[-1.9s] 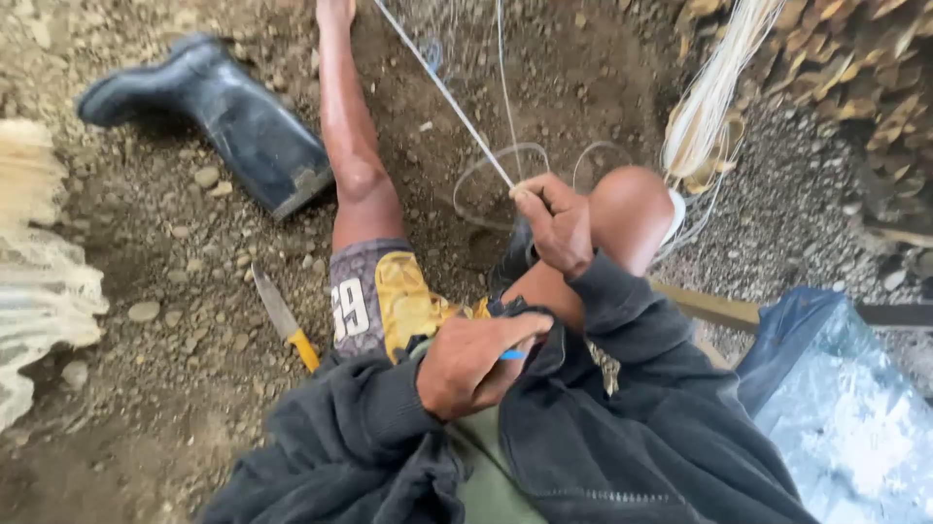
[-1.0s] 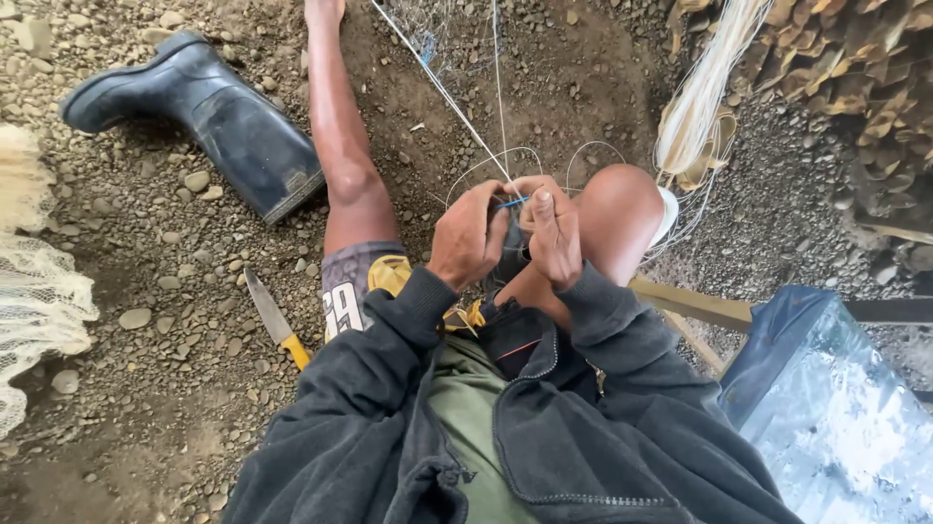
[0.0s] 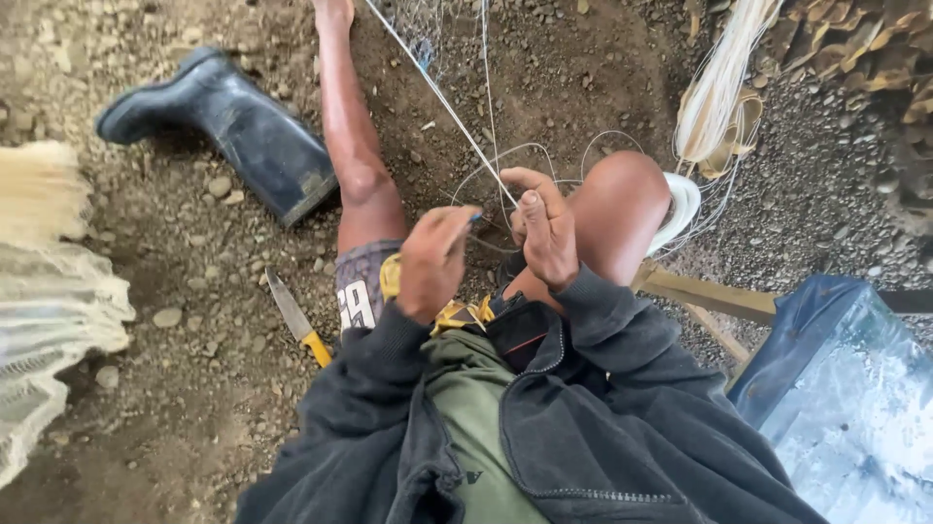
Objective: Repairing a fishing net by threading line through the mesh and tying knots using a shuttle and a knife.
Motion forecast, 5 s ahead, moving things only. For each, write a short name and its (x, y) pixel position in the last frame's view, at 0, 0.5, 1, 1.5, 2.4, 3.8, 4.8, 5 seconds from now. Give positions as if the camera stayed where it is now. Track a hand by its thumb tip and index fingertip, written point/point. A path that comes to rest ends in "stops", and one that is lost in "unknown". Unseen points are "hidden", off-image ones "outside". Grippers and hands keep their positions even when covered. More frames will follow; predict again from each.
blue netting shuttle: (469, 220) (492, 211) (488, 204) (505, 212) (437, 230) (304, 212) (317, 270) (384, 262)
white edge cord of the fishing net: (442, 100) (433, 101) (435, 100) (430, 96) (459, 125) (453, 130) (460, 110) (468, 120)
left hand: (465, 225)/(479, 208) (494, 212)/(488, 178) (497, 208)/(490, 177) (520, 216)/(522, 199) (461, 222)/(461, 196) (346, 188)/(360, 193) (363, 248)/(371, 248) (414, 248)/(423, 244)
right hand: (534, 192)/(505, 172) (546, 197)/(506, 172) (559, 195)/(507, 170) (541, 193)/(506, 174) (535, 215)/(513, 187) (524, 217)/(504, 206) (539, 215)/(525, 217) (530, 210)/(518, 219)

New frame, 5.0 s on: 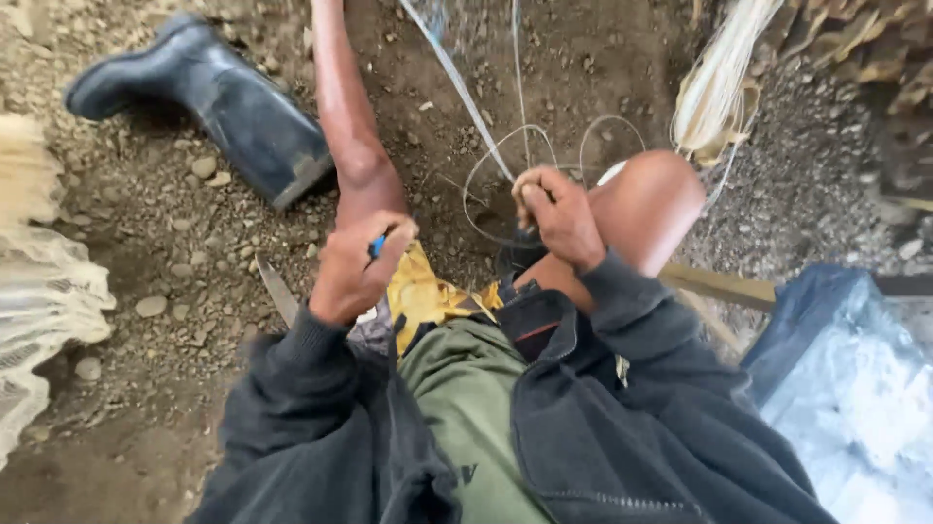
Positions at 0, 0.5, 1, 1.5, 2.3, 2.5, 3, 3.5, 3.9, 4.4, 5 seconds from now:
blue netting shuttle: (376, 246) (378, 308) (387, 220) (395, 146) (397, 223) (459, 203) (453, 154) (445, 155) (448, 152) (405, 163) (437, 342)
white edge cord of the fishing net: (461, 90) (438, 67) (388, 17) (434, 24) (477, 62) (468, 56) (464, 77) (438, 88) (425, 91) (417, 93) (432, 103)
left hand: (408, 231)/(417, 226) (415, 292)/(428, 283) (291, 159)/(320, 138) (395, 150)/(415, 136) (396, 216)/(414, 199) (439, 201)/(455, 194) (449, 158)/(452, 151) (444, 162)/(446, 149) (443, 158)/(449, 142) (391, 164)/(400, 156) (440, 346)/(461, 314)
right hand: (527, 187)/(515, 196) (517, 171)/(509, 171) (517, 164)/(511, 165) (542, 131)/(528, 135) (523, 142)/(526, 124) (528, 125)/(516, 126) (507, 153)/(502, 156) (471, 167)/(471, 161) (468, 168)/(467, 166) (464, 177)/(460, 179) (491, 182)/(472, 181)

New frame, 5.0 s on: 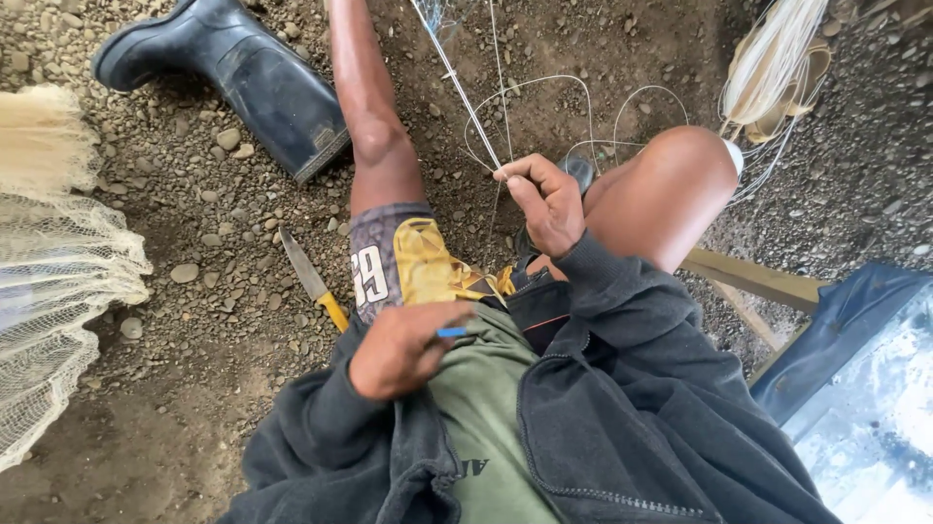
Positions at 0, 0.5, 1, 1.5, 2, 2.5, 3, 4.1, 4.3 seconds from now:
blue netting shuttle: (448, 333) (495, 406) (529, 363) (477, 127) (503, 152) (499, 128) (502, 131) (464, 306) (495, 343)
white edge cord of the fishing net: (458, 86) (454, 87) (459, 33) (483, 43) (488, 53) (481, 50) (473, 55) (465, 75) (462, 79)
left hand: (450, 338)/(473, 307) (509, 378)/(536, 356) (550, 364)/(553, 304) (468, 129)/(480, 121) (484, 154)/(498, 150) (472, 133)/(484, 130) (485, 128)/(493, 120) (485, 292)/(500, 274) (516, 314)/(534, 297)
right hand: (514, 172)/(495, 170) (508, 180)/(494, 180) (523, 145)/(522, 135) (541, 158)/(529, 152) (540, 153)/(539, 154) (525, 149)/(528, 143) (513, 158)/(514, 154) (522, 183)/(503, 169) (517, 183)/(501, 171)

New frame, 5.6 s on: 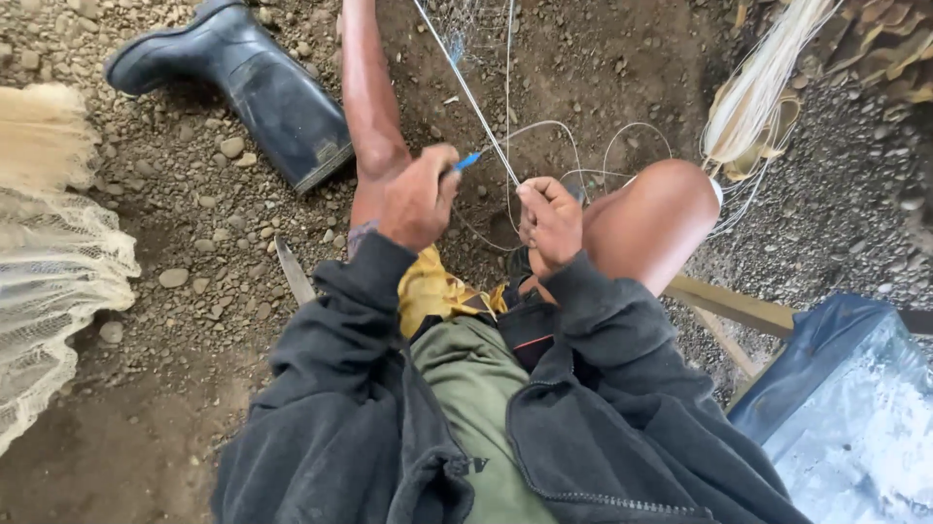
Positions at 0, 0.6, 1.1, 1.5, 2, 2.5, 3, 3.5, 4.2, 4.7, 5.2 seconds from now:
blue netting shuttle: (462, 163) (476, 166) (489, 191) (479, 186) (415, 267) (459, 395) (516, 384) (492, 216) (499, 171) (453, 174) (467, 177)
white edge cord of the fishing net: (469, 93) (448, 96) (443, 92) (439, 90) (455, 112) (454, 122) (453, 113) (460, 99) (451, 92) (451, 95) (438, 99)
left hand: (459, 171)/(454, 156) (482, 167)/(487, 159) (487, 198)/(473, 167) (479, 192)/(487, 184) (429, 266)/(436, 235) (483, 366)/(498, 349) (529, 349)/(541, 337) (531, 217)/(489, 143) (512, 176)/(507, 151) (449, 183)/(453, 171) (478, 179)/(488, 170)
right hand: (526, 188)/(524, 189) (506, 191)/(505, 191) (501, 197)/(501, 201) (491, 203)/(491, 201) (512, 210)/(503, 206) (502, 218)/(494, 212) (495, 219)/(502, 207) (517, 202)/(520, 198) (512, 201)/(507, 201) (507, 201)/(505, 199) (498, 205)/(496, 205)

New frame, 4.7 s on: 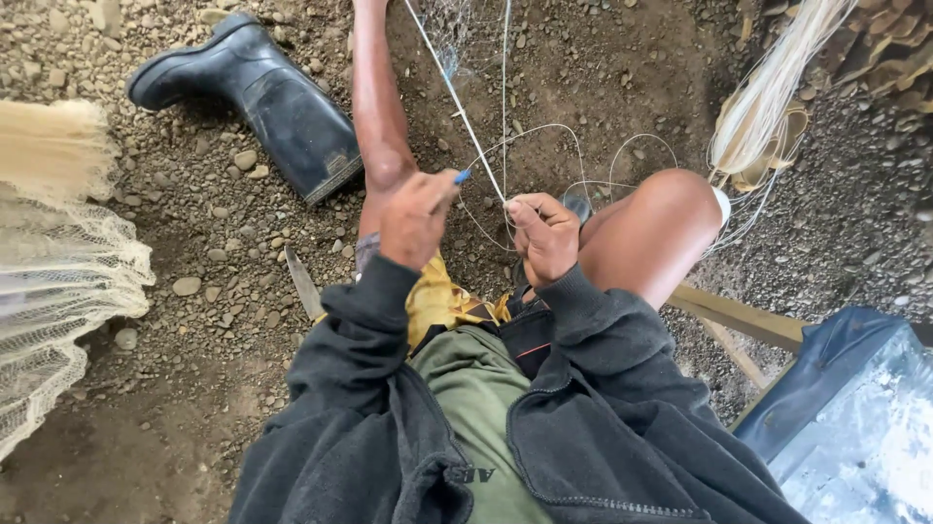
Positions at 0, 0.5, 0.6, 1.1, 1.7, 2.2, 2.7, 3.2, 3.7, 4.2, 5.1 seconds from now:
blue netting shuttle: (459, 179) (473, 182) (438, 161) (465, 192) (435, 167) (476, 124) (454, 174) (481, 218) (471, 261) (421, 257) (411, 350)
white edge cord of the fishing net: (456, 100) (444, 104) (443, 103) (460, 109) (462, 115) (459, 116) (462, 119) (458, 120) (460, 125) (458, 130) (465, 140)
left hand: (455, 188)/(459, 175) (484, 184)/(494, 175) (420, 160)/(436, 150) (453, 188)/(471, 178) (465, 174)/(472, 176) (502, 182)/(495, 186) (481, 207)/(480, 202) (500, 226)/(498, 222) (470, 278)/(480, 272) (445, 248)/(447, 231) (438, 324)/(453, 313)
right hand: (514, 205)/(511, 203) (504, 209)/(502, 209) (502, 210)/(502, 209) (505, 210)/(506, 209) (511, 213)/(506, 209) (504, 228)/(502, 221) (512, 223)/(503, 214) (509, 219)/(502, 217) (510, 222)/(502, 214) (503, 224)/(499, 217) (508, 225)/(503, 222)

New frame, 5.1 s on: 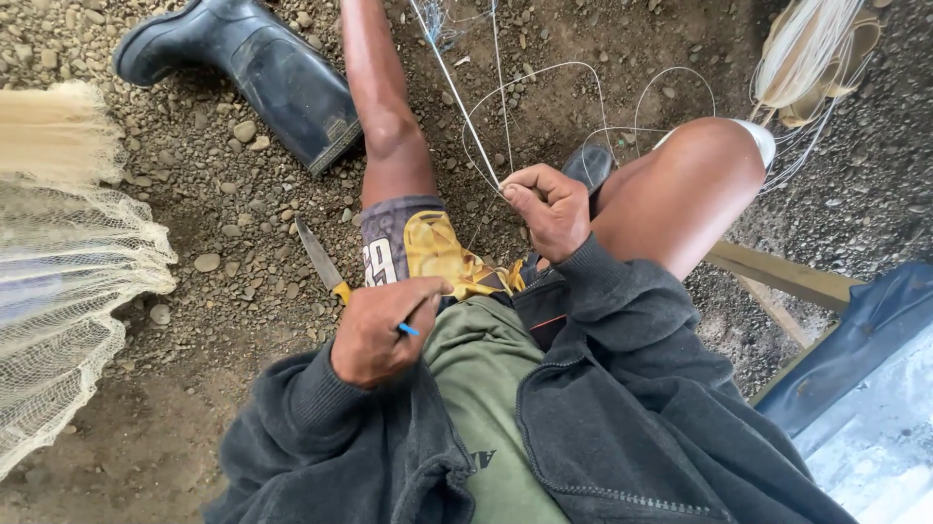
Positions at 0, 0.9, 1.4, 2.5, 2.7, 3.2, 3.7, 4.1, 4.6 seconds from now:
blue netting shuttle: (405, 327) (339, 257) (590, 327) (373, 147) (380, 145) (534, 186) (460, 172) (518, 194) (506, 187)
white edge cord of the fishing net: (456, 95) (459, 84) (481, 75) (498, 76) (501, 76) (484, 75) (465, 79) stops
left hand: (432, 299)/(448, 287) (359, 221)/(362, 230) (612, 327)/(594, 259) (328, 128)/(335, 114) (381, 151)/(392, 159) (536, 197)/(525, 161) (424, 169)/(446, 161) (517, 195)/(511, 171) (501, 195)/(509, 186)
right hand: (509, 187)/(504, 184) (505, 183)/(497, 177) (565, 171)/(545, 145) (609, 173)/(560, 147) (612, 174)/(565, 145) (607, 170)/(554, 144) (574, 180)/(539, 147) stops

